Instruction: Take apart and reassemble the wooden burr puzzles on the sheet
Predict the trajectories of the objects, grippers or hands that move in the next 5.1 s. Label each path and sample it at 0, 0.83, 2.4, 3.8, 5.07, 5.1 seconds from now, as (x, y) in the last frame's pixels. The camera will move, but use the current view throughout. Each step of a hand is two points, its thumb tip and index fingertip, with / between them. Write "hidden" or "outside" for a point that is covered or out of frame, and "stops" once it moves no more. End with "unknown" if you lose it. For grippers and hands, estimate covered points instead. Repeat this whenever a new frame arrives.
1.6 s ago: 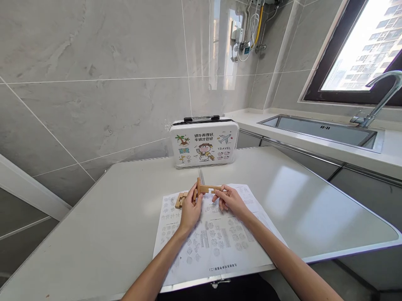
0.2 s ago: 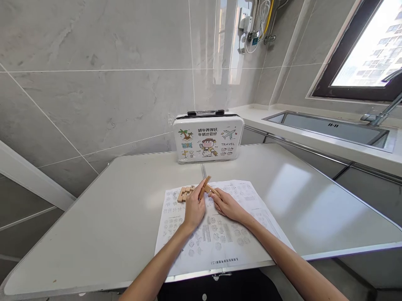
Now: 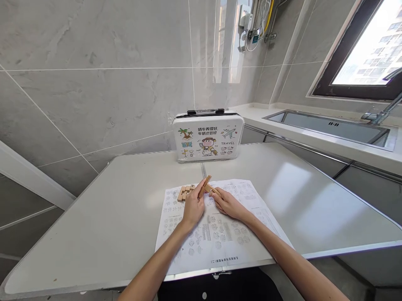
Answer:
dark wooden cross burr puzzle: (207, 186) (211, 187) (216, 182) (221, 179) stops
right hand: (212, 193)/(212, 199) (212, 192)/(218, 200) (219, 183)/(216, 191) (224, 178)/(221, 185) (222, 180)/(222, 188) (221, 180)/(223, 189)

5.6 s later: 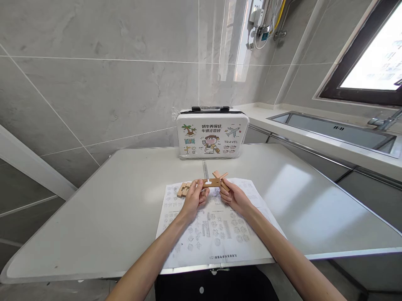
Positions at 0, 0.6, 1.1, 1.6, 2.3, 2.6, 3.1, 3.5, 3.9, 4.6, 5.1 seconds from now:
dark wooden cross burr puzzle: (220, 178) (216, 183) (216, 185) (218, 183) (217, 184) (217, 185) (217, 187) (216, 184) (216, 183) (214, 180) (235, 171)
notched dark wooden slat: (210, 182) (209, 183) (210, 184) (212, 182) (214, 183) (215, 184) (218, 186) (217, 183) (216, 182) (214, 180) hidden
left hand: (205, 180)/(205, 185) (205, 181)/(206, 185) (205, 182)/(206, 187) (207, 182)/(210, 182) (208, 183)/(210, 181) (209, 184)/(211, 182) (214, 187)/(216, 188) (211, 185)/(214, 184) (211, 186)/(210, 188) (210, 185)/(209, 186) (211, 184)/(211, 183)
right hand: (223, 178)/(224, 188) (219, 184)/(217, 191) (219, 186)/(214, 191) (221, 185)/(215, 190) (220, 186)/(215, 191) (219, 189)/(214, 195) (218, 198)/(214, 206) (219, 190)/(220, 201) (219, 187)/(222, 198) (220, 187)/(220, 193) (231, 175)/(234, 181)

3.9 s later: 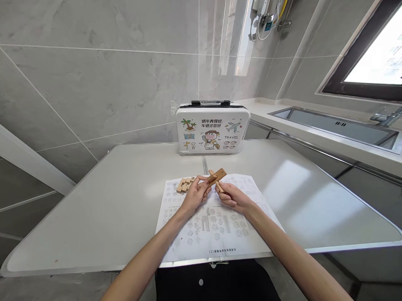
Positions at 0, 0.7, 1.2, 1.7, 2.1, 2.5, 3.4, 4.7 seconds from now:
dark wooden cross burr puzzle: (215, 178) (214, 176) (235, 167) (243, 170) stops
light wooden block burr puzzle: (185, 185) (185, 185) (185, 185) (185, 185) (185, 185) (183, 185) (200, 186) (203, 189)
left hand: (211, 181)/(209, 183) (210, 180)/(209, 182) (210, 180)/(210, 178) (212, 181)/(212, 182) (214, 182)/(214, 183) (210, 186)/(212, 186) (204, 189)/(202, 177) (192, 185)/(194, 184)
right hand: (219, 182)/(221, 193) (219, 183)/(219, 189) (230, 171)/(234, 176) (238, 170)/(240, 174) (240, 168)/(242, 174) (242, 168)/(243, 173) (220, 177)/(222, 182) (211, 191)/(211, 188)

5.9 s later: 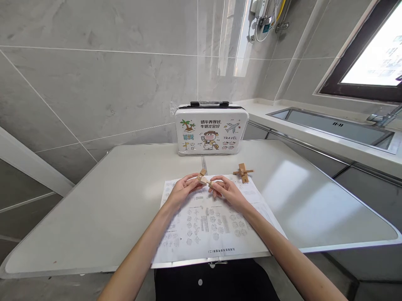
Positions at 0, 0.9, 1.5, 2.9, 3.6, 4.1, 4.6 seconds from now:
light wooden block burr puzzle: (204, 180) (208, 184) (207, 184) (207, 189) stops
left hand: (199, 180)/(201, 175) (212, 195)/(208, 176) (213, 194)/(209, 176) (210, 186)/(210, 185) (220, 203)/(211, 184) stops

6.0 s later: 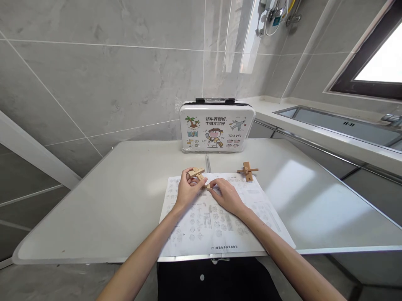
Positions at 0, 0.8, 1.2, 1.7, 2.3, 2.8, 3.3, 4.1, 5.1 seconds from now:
light wooden block burr puzzle: (196, 174) (208, 178) (209, 180) (208, 179) (213, 187) (211, 184) (212, 183) (233, 172) (233, 171)
left hand: (207, 178)/(195, 170) (215, 186)/(205, 172) (218, 188)/(208, 174) (218, 189)/(208, 173) (222, 200)/(216, 180) (219, 194)/(211, 177) (220, 192)/(212, 174) (211, 183)/(208, 179) (214, 186)/(212, 195)
right hand: (211, 189)/(210, 189) (218, 180)/(213, 179) (216, 184)/(209, 180) (218, 183)/(209, 181) (216, 185)/(210, 187) (217, 180)/(215, 187) (219, 177)/(219, 191) (235, 168)/(234, 174) (213, 187)/(214, 192)

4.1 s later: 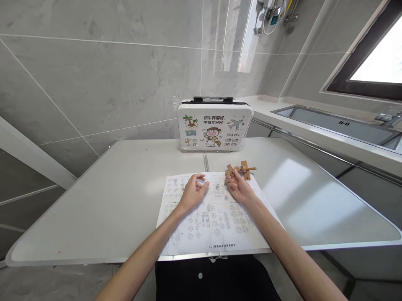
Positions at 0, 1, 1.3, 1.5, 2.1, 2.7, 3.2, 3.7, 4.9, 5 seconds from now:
left hand: (209, 182)/(206, 178) (212, 185)/(210, 194) stops
right hand: (233, 167)/(232, 173) (211, 186)/(212, 191) (211, 186)/(212, 191) (211, 186)/(212, 191) (211, 186)/(212, 191) (212, 186)/(212, 191) (211, 186)/(212, 190) (212, 185)/(212, 189) (240, 163)/(238, 170) (239, 163)/(236, 171)

